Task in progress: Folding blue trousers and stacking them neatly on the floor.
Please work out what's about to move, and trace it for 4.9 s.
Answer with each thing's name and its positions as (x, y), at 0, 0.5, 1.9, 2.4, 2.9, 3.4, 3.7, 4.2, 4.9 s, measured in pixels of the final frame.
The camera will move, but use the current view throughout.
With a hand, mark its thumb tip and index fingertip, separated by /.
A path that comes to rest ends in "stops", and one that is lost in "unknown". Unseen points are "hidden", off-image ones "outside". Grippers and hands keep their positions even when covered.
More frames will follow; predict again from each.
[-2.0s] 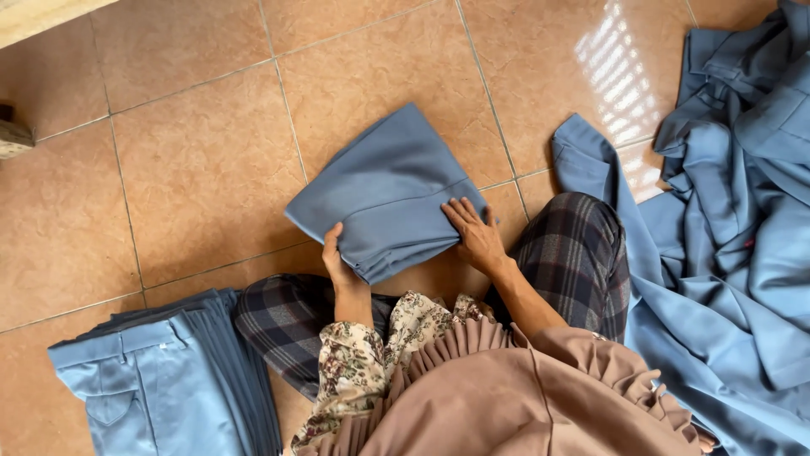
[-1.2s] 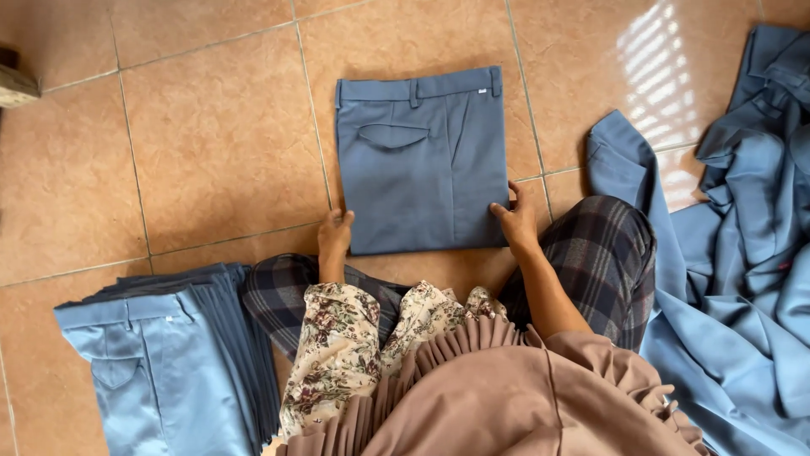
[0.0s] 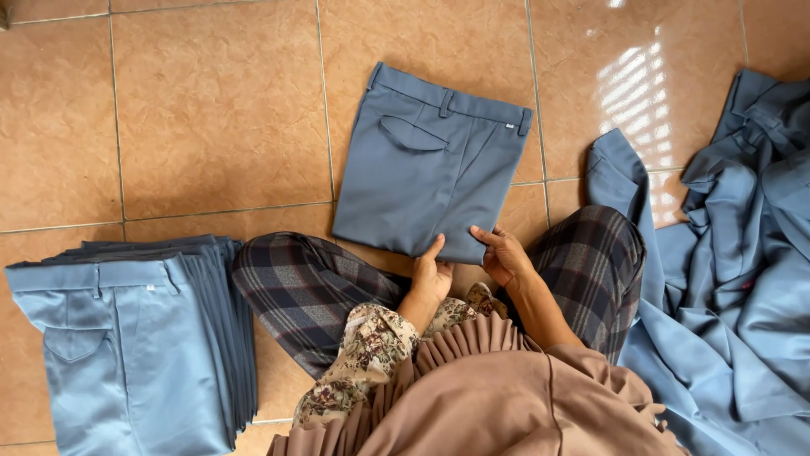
blue trousers: (430, 167) (434, 192) (149, 380) (141, 375) (141, 375) (141, 375) hidden hidden hidden
left hand: (441, 230)/(434, 233) (413, 254)/(402, 247) outside (136, 406)/(95, 411) (168, 290)/(128, 283) (384, 196)/(373, 171) (603, 233)/(611, 207) (725, 342)/(739, 322) (799, 316)/(804, 275)
right hand: (474, 228)/(478, 219) (514, 163)/(517, 159) (155, 372)/(150, 322) (163, 382)/(128, 363) (198, 286)/(172, 256) (420, 205)/(437, 173) (610, 252)/(650, 231) (776, 331)/outside outside

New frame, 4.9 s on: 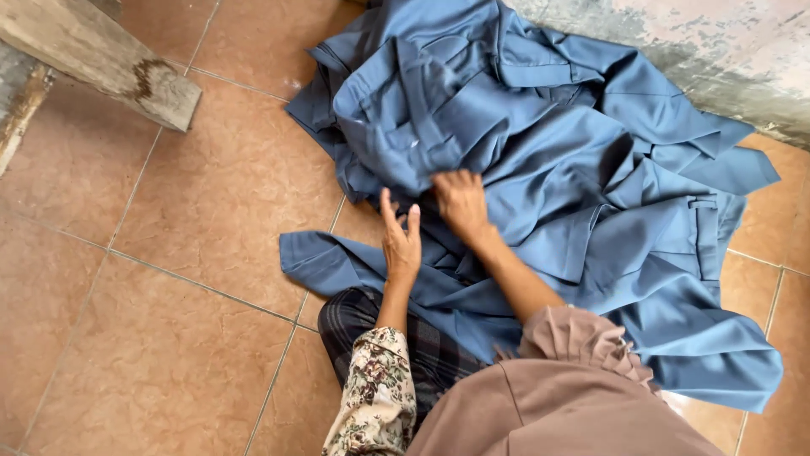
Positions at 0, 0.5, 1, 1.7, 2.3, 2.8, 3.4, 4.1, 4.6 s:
blue trousers: (475, 139) (487, 198) (475, 206) (431, 242) (434, 257) (413, 277) (331, 256) (252, 386) (214, 449)
left hand: (414, 210)/(384, 192) (337, 242)/(303, 231) (377, 228)/(359, 215) (327, 310)/(313, 306) (303, 305)/(275, 291) (248, 322)/(224, 307) (229, 406)/(215, 395) outside outside
right hand: (436, 186)/(434, 183) (439, 233)/(401, 203) (424, 183)/(426, 179) (299, 252)/(295, 243) (322, 327)/(316, 323) (413, 333)/(422, 313) (333, 261)/(332, 259) outside outside

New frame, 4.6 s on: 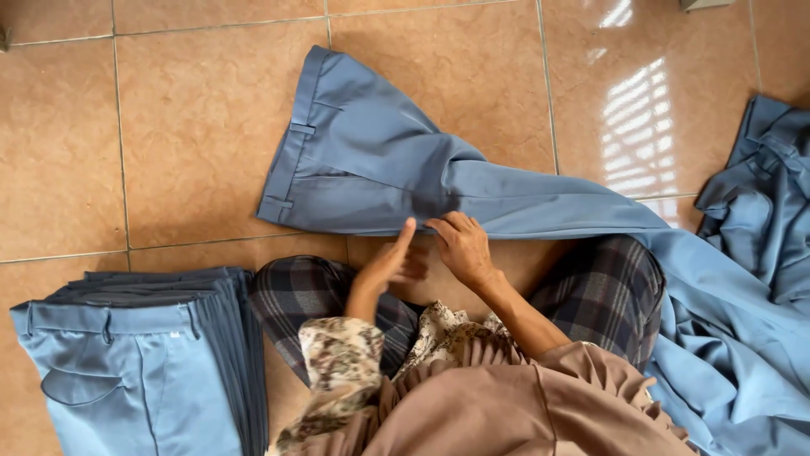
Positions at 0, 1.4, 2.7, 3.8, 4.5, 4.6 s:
blue trousers: (494, 196) (368, 175) (346, 189) (329, 147) stops
left hand: (405, 207)/(408, 244) (390, 196)/(385, 209) (338, 209)/(340, 207) (280, 204)/(244, 218) (360, 202)/(362, 194) (351, 194)/(355, 188)
right hand: (436, 229)/(430, 222) (490, 181)/(490, 188) (543, 155)/(545, 170) (543, 185)/(544, 181) (538, 125)/(544, 124) (555, 123)/(559, 123)

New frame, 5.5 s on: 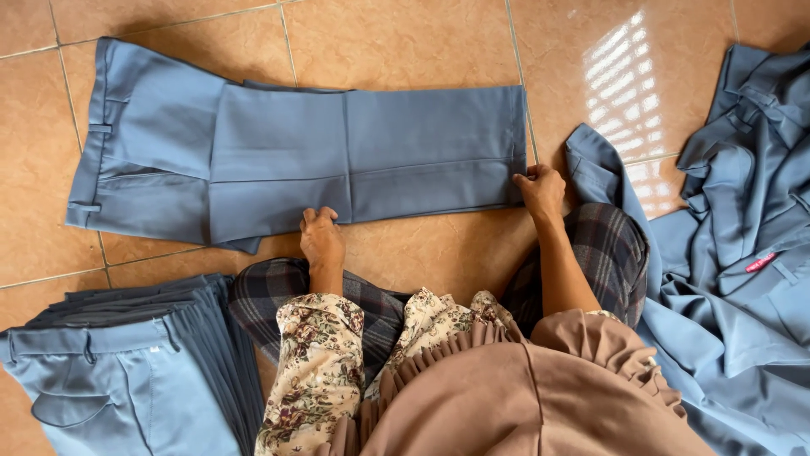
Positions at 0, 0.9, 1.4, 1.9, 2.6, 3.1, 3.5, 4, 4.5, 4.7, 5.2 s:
blue trousers: (297, 158) (301, 164) (299, 177) (299, 177) (313, 163) (392, 164) (337, 167) (328, 159) (338, 163) stops
left hand: (335, 229)/(332, 221) (357, 230)/(340, 207) (377, 178)/(367, 151) (341, 169)/(327, 149) (379, 184)/(368, 168) (510, 186)/(502, 166) (421, 151)/(440, 152) (374, 178)/(356, 176) (377, 183)/(343, 162) (422, 184)/(416, 161) (394, 168)/(379, 144)
right hand: (517, 176)/(527, 175) (513, 159)/(529, 129) (467, 159)/(474, 132) (501, 146)/(511, 123) (511, 146)/(523, 138) (637, 123)/(627, 109) (446, 147)/(465, 116) (474, 171)/(494, 148) (476, 158)/(488, 130) (449, 173)/(451, 148) (486, 148)/(500, 125)

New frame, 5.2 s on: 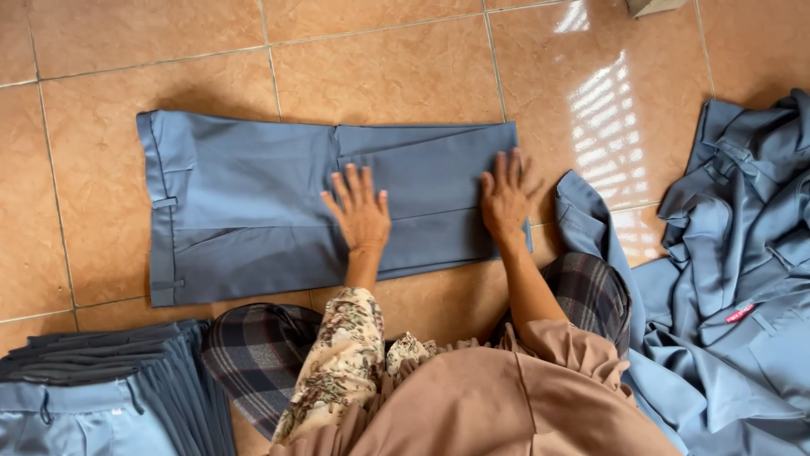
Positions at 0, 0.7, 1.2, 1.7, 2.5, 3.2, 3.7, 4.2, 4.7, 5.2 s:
blue trousers: (332, 205) (332, 205) (349, 189) (403, 198) stops
left hand: (386, 191)/(372, 167) (374, 188)/(354, 163) (391, 227)/(375, 205) (482, 221)/(480, 209) (318, 193)/(320, 193) (349, 226)/(320, 199) (387, 213)/(375, 187) (384, 214)/(375, 186) (383, 212)/(373, 185) (364, 218)/(351, 197)
right hand: (480, 176)/(494, 153) (510, 149)/(529, 124) (536, 177)/(534, 171) (496, 158)/(498, 137) (329, 241)/(327, 216) (453, 203)/(455, 179) (426, 194)/(429, 170) (429, 157)/(442, 128) (444, 154)/(461, 124) (446, 217)/(459, 188)

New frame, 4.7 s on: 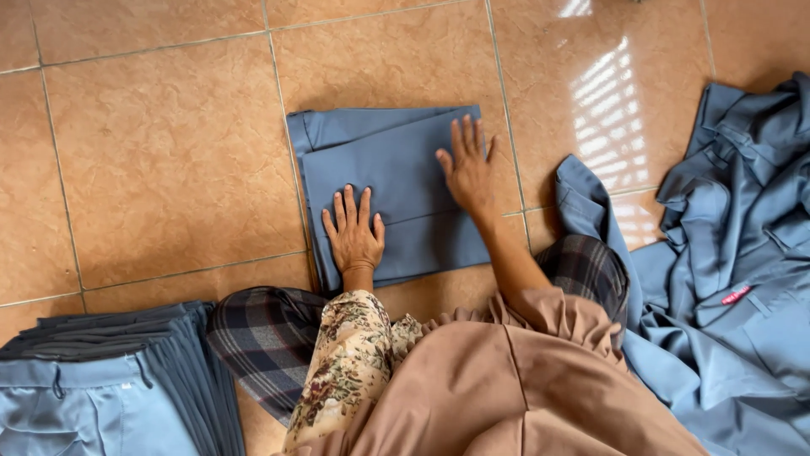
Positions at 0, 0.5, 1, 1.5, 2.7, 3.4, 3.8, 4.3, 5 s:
blue trousers: (392, 196) (392, 196) (406, 192) (356, 229) (398, 194) (410, 188) stops
left hand: (377, 214)/(366, 188) (358, 221)/(344, 200) (353, 240)/(321, 241) (329, 263)/(298, 253) (321, 257)/(290, 258) (388, 249)/(369, 230) (370, 244)/(347, 226) stops
right hand: (436, 154)/(453, 124) (440, 218)/(453, 188) (421, 284)/(434, 228) (434, 281)/(411, 252) (456, 245)/(464, 233) (429, 242)/(440, 213) (412, 207)/(418, 178) (374, 134)/(375, 134) (322, 116)/(343, 107)

